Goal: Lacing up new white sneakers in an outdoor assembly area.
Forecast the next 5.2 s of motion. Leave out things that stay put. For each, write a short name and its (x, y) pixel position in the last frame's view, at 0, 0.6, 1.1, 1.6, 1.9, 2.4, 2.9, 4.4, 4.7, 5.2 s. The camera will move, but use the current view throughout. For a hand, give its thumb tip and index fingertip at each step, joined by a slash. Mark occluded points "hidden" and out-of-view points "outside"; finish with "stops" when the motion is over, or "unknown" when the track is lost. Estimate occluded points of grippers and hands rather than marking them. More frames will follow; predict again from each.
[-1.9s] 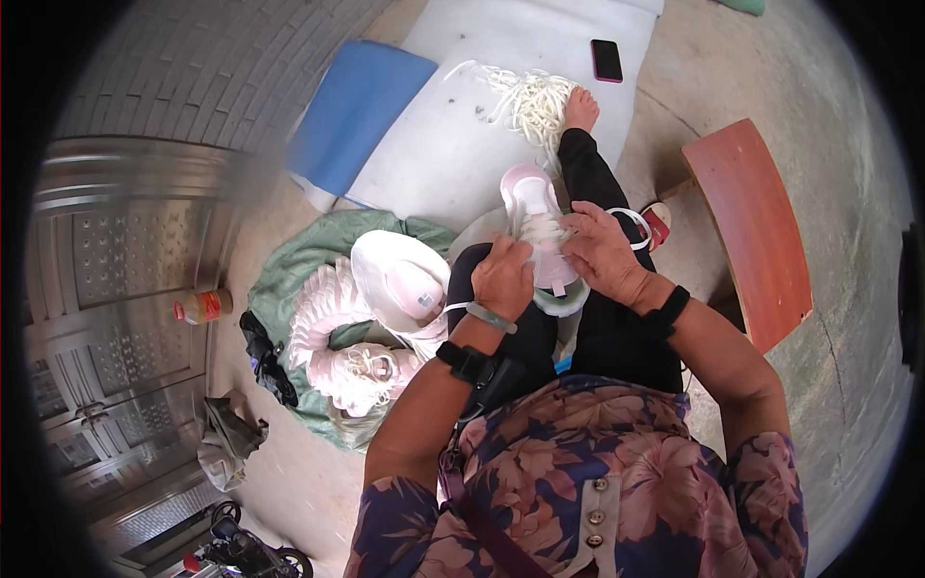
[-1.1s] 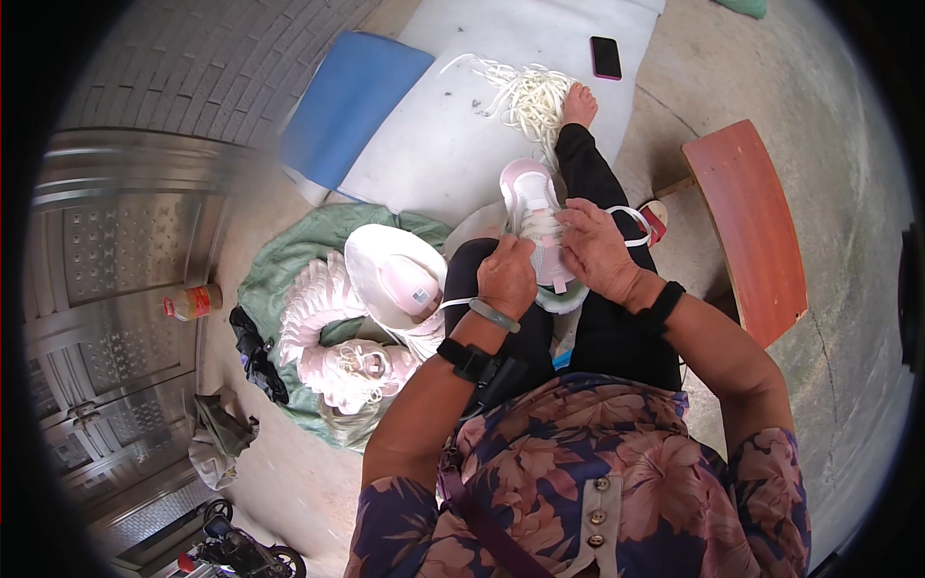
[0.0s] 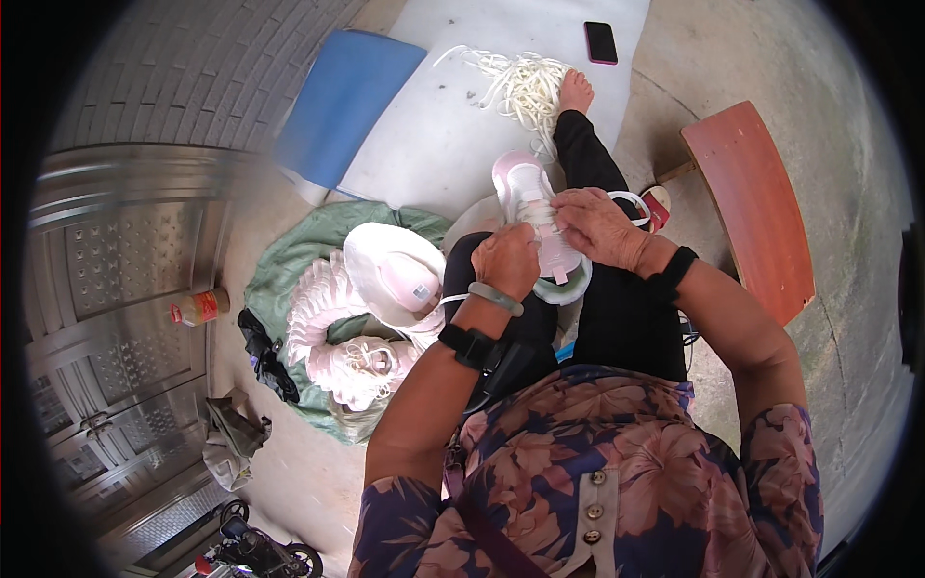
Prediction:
white shoelace: (539, 217) (537, 221) (538, 231) (541, 230) (547, 227) (549, 228) (540, 228) (534, 238) (538, 233) (537, 230)
left hand: (534, 242)/(528, 241) (538, 240)/(533, 235) (507, 245)/(504, 250) (492, 270)/(482, 253) (519, 250)/(511, 249) (512, 248)/(508, 247) (445, 270)/(444, 270) (291, 330)/(292, 332) (471, 265)/(475, 284) (487, 217)/(492, 222)
right hand: (571, 232)/(565, 225) (560, 229)/(558, 226) (572, 226)/(566, 222) (603, 177)/(595, 166) (586, 176)/(583, 173) (589, 164)/(591, 157) (572, 189)/(566, 193) (788, 164)/(785, 166) (618, 239)/(614, 246) (577, 224)/(576, 226)

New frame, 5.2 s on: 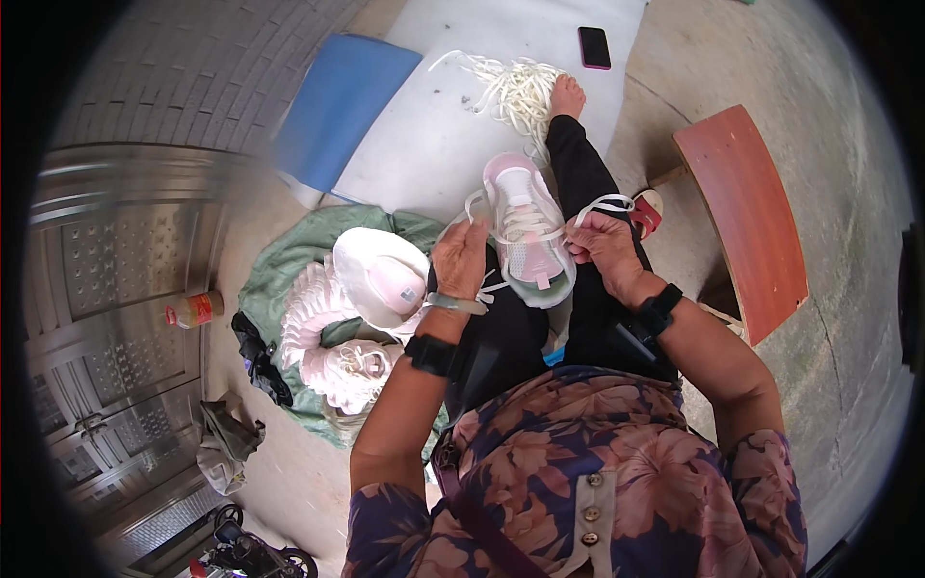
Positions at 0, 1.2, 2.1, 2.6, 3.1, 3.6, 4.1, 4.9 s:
left hand: (479, 220)/(484, 225) (498, 238)/(498, 242) (502, 235)/(482, 221) (515, 264)/(500, 247) (513, 264)/(505, 257) (504, 262)/(502, 240) (510, 262)/(492, 234) (488, 234)/(488, 225)
right hand: (569, 227)/(567, 229) (565, 238)/(565, 229) (571, 233)/(565, 219) (541, 244)/(544, 234) (522, 256)/(520, 248) (514, 251)/(518, 249) (680, 283)/(688, 285) (578, 258)/(573, 247)

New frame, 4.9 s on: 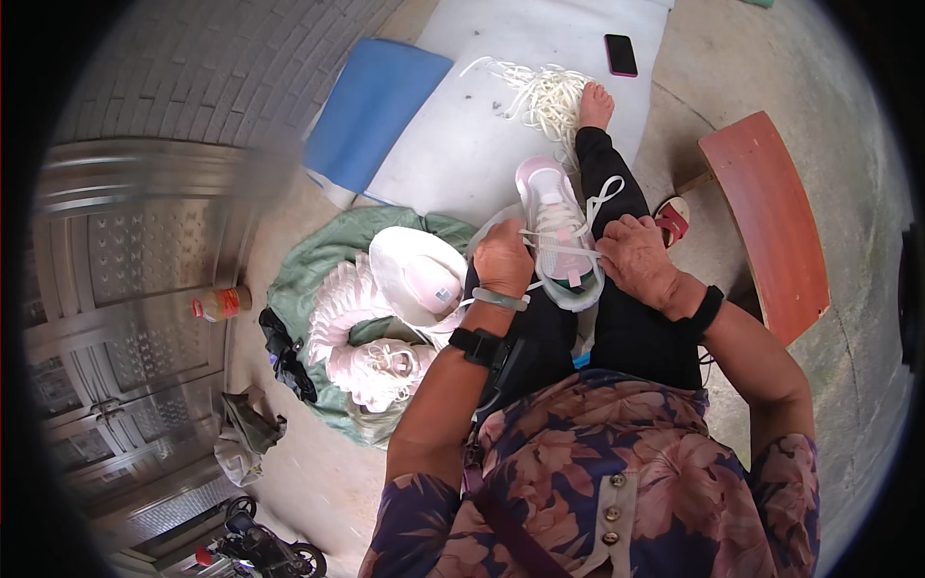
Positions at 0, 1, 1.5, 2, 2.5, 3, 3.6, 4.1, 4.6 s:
left hand: (520, 236)/(519, 227) (560, 244)/(561, 241) (574, 245)/(570, 239) (508, 281)/(509, 284) (392, 346)/(388, 345) (539, 267)/(531, 262) (561, 280)/(556, 276) (549, 285)/(548, 284) (519, 311)/(518, 313)
right hand: (606, 261)/(602, 250) (600, 252)/(609, 250) (588, 246)/(593, 243) (600, 248)/(601, 244) (598, 249)/(601, 251) (607, 235)/(609, 238) (597, 217)/(597, 217) (584, 227)/(585, 235) (582, 252)/(586, 233)

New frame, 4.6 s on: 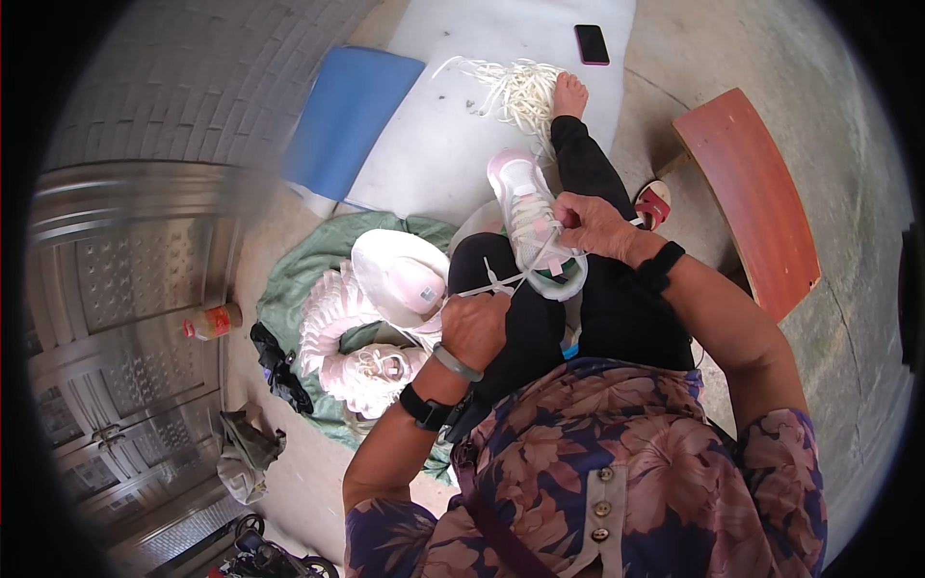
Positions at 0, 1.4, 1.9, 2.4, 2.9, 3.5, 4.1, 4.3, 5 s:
left hand: (502, 305)/(501, 307) (501, 287)/(499, 296) (499, 234)/(501, 237) (504, 237)/(511, 237) (491, 244)/(489, 253) (499, 244)/(493, 240) (514, 240)/(502, 229) (519, 237)/(504, 224) (522, 256)/(514, 248)
right hand: (562, 241)/(565, 222) (601, 248)/(599, 255) (578, 215)/(576, 219) (576, 222)/(576, 222) (576, 221)/(576, 221) (577, 225)/(586, 221) (529, 257)/(532, 258) (535, 256)/(534, 259) (527, 251)/(521, 249)

